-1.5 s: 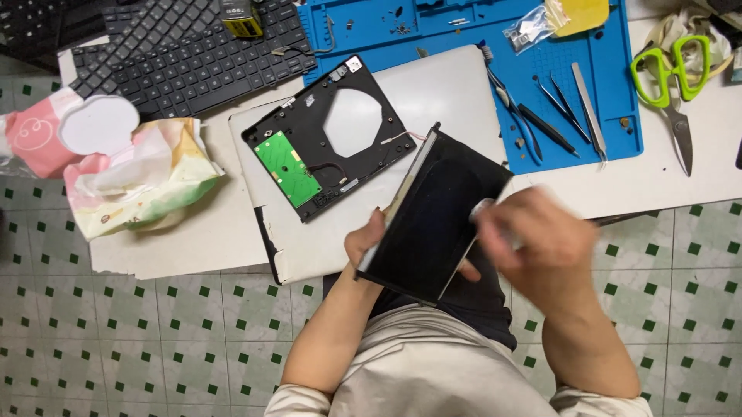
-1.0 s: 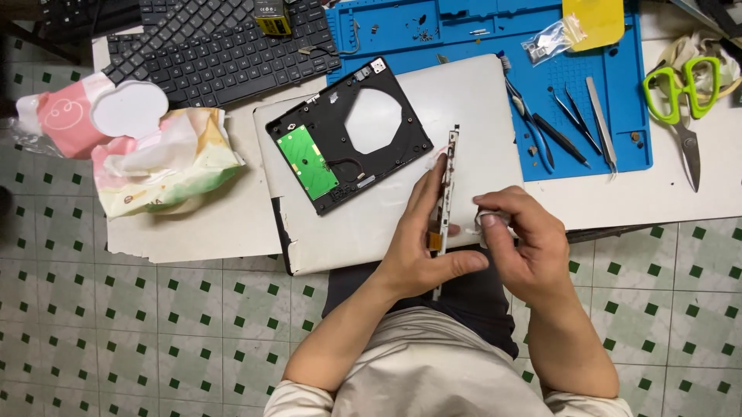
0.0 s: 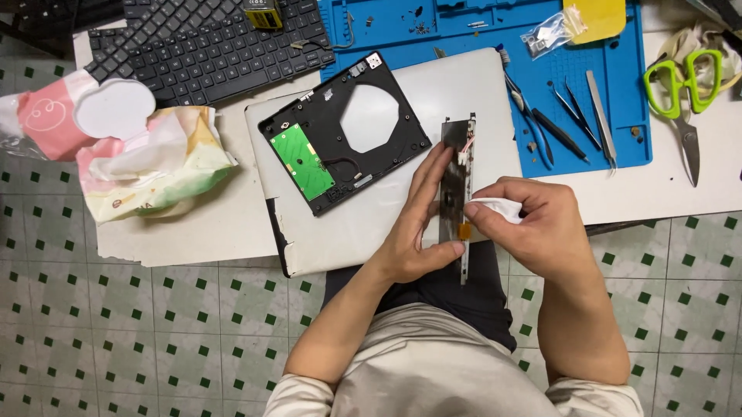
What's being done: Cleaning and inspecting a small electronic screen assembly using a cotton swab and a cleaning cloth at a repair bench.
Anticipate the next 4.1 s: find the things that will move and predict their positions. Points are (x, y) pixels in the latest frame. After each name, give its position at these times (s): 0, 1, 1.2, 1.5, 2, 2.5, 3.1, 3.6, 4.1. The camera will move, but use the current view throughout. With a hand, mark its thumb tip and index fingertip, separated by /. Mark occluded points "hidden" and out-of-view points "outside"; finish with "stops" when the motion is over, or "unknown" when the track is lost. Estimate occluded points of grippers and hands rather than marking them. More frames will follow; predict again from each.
black LCD screen panel: (458, 195) (458, 187) (444, 180) (435, 182) (435, 188) (442, 195) (450, 203) (461, 193) (466, 195)
small white cleaning wipe: (499, 210) (497, 199) (482, 236) (483, 274) (474, 270) (490, 268) (493, 222) (503, 223) (510, 216)
left hand: (467, 253)/(449, 151) (454, 235)/(448, 176) (448, 225)/(431, 173) (450, 228)/(421, 183) (453, 230)/(427, 188) (455, 242)/(425, 202) (461, 256)/(433, 230) (473, 256)/(442, 234) (484, 264)/(466, 233)
right hand: (473, 211)/(470, 207) (474, 191)/(469, 181) (487, 227)/(472, 210) (466, 272)/(465, 244) (480, 270)/(472, 241) (487, 267)/(473, 240) (470, 219)/(459, 195) (490, 223)/(475, 209) (505, 222)/(484, 198)

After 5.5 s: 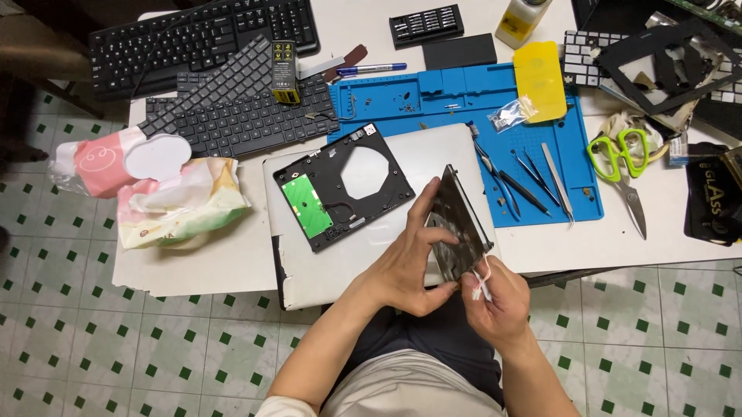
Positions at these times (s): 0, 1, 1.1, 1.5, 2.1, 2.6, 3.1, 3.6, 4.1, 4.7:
black LCD screen panel: (459, 226) (447, 237) (446, 237) (443, 237) (444, 232) (449, 276) (446, 278) (445, 309) (456, 324) (447, 335)
small white cleaning wipe: (480, 290) (461, 301) (459, 301) (454, 301) (435, 290) (459, 300) (469, 296) (483, 255) (467, 244) (467, 237)
left hand: (453, 281)/(454, 238) (450, 284)/(446, 213) (447, 283)/(446, 212) (450, 285)/(449, 215) (447, 285)/(436, 210) (409, 274)/(459, 218) (406, 277)/(456, 226) (416, 305)/(455, 256) (422, 297)/(484, 287) (405, 307)/(437, 298)
right hand: (472, 277)/(475, 288) (452, 291)/(458, 288) (449, 289)/(457, 286) (450, 282)/(452, 284) (447, 280)/(449, 269) (474, 303)/(460, 275) (495, 293)/(478, 281) (460, 241)/(447, 232) (452, 243)/(444, 256) (443, 248)/(447, 255)

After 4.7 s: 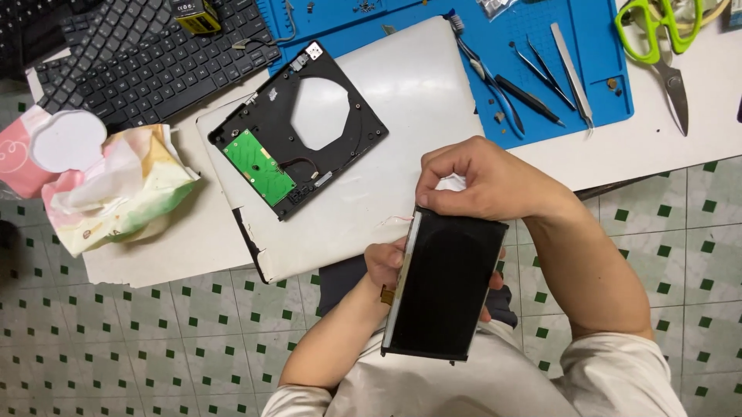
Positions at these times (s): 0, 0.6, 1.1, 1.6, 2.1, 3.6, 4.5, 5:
black LCD screen panel: (444, 285) (446, 289) (450, 279) (447, 275) (450, 296) (422, 235) (428, 241) (422, 209)
small white cleaning wipe: (451, 183) (450, 185) (450, 179) (465, 172) (494, 232) (463, 240) (472, 217) (477, 204)
left hand: (396, 260)/(429, 247) (403, 257)/(419, 254) (406, 261)/(424, 246) (418, 269)/(467, 226) (442, 283)/(458, 226) (425, 236)/(396, 164) (426, 234)/(405, 167) (369, 218)/(365, 190)
right hand: (421, 202)/(428, 210) (421, 206)/(417, 210) (424, 203)/(420, 202) (435, 186)/(430, 191) (474, 235)/(453, 204) (461, 234)/(440, 226) (461, 220)/(421, 209) (493, 201)/(492, 203)

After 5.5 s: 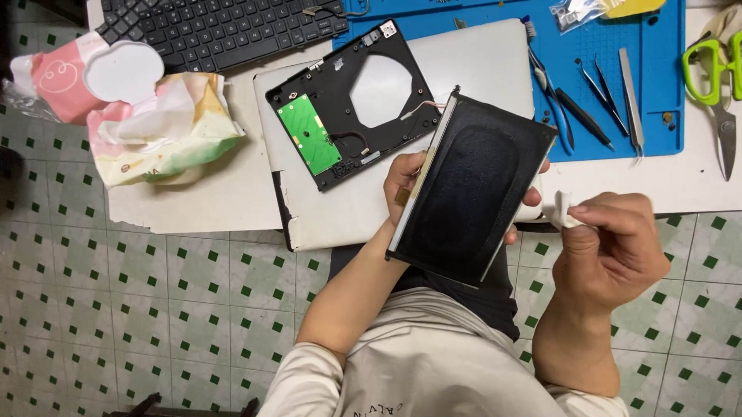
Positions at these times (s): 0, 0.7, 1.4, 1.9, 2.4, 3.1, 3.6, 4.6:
black LCD screen panel: (472, 189) (473, 186) (469, 207) (473, 218) (461, 227) (453, 220) (446, 210) (459, 209)
small white cleaning wipe: (563, 211) (506, 178) (427, 245) (430, 215) (477, 146) (495, 181) (495, 172) (452, 208)
left hand: (426, 169)/(451, 160) (431, 150)/(450, 159) (422, 180)/(430, 194) (431, 185)/(447, 195) (435, 184)/(481, 179) (412, 183)/(433, 195) (404, 171)/(408, 188) (421, 174)/(420, 200)
right hand: (576, 213)/(579, 210) (507, 178)/(510, 185) (456, 215)/(465, 229) (463, 211)/(457, 235) (529, 178)/(540, 201) (515, 176)/(532, 214) (500, 183)/(521, 201) (480, 213)/(487, 234)

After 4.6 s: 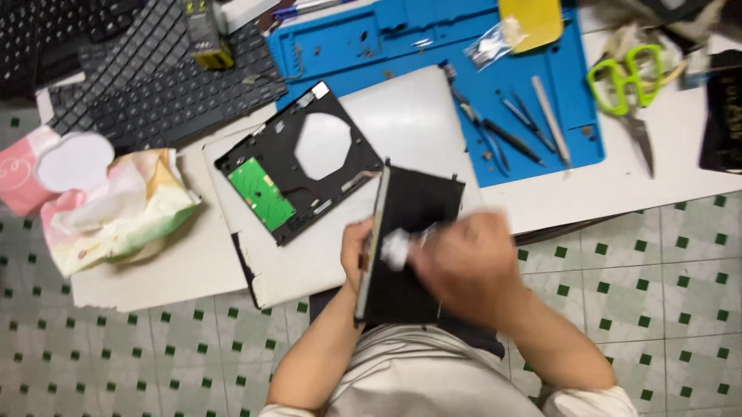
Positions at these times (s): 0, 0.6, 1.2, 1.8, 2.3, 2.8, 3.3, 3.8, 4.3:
black LCD screen panel: (408, 246) (425, 246) (446, 256) (445, 262) (454, 261) (467, 231) (561, 139) (582, 110) (576, 103)
small white cleaning wipe: (399, 248) (422, 282) (457, 234) (499, 186) (517, 180) (506, 246) (610, 164) (621, 128) (613, 128)
left hand: (368, 218)/(371, 243) (390, 221)/(403, 232) (411, 225)/(450, 224) (411, 228)/(436, 237) (425, 229)/(491, 226) (448, 241)/(469, 169) (433, 212)/(431, 167) (411, 237)/(418, 217) (320, 264)/(320, 255)
right hand: (425, 249)/(435, 267) (431, 269)/(452, 277) (470, 238)/(476, 250) (491, 211)/(500, 225) (519, 189)/(522, 187) (513, 251)/(518, 259) (603, 168)/(612, 175) (619, 132)/(628, 143) (611, 129)/(623, 123)

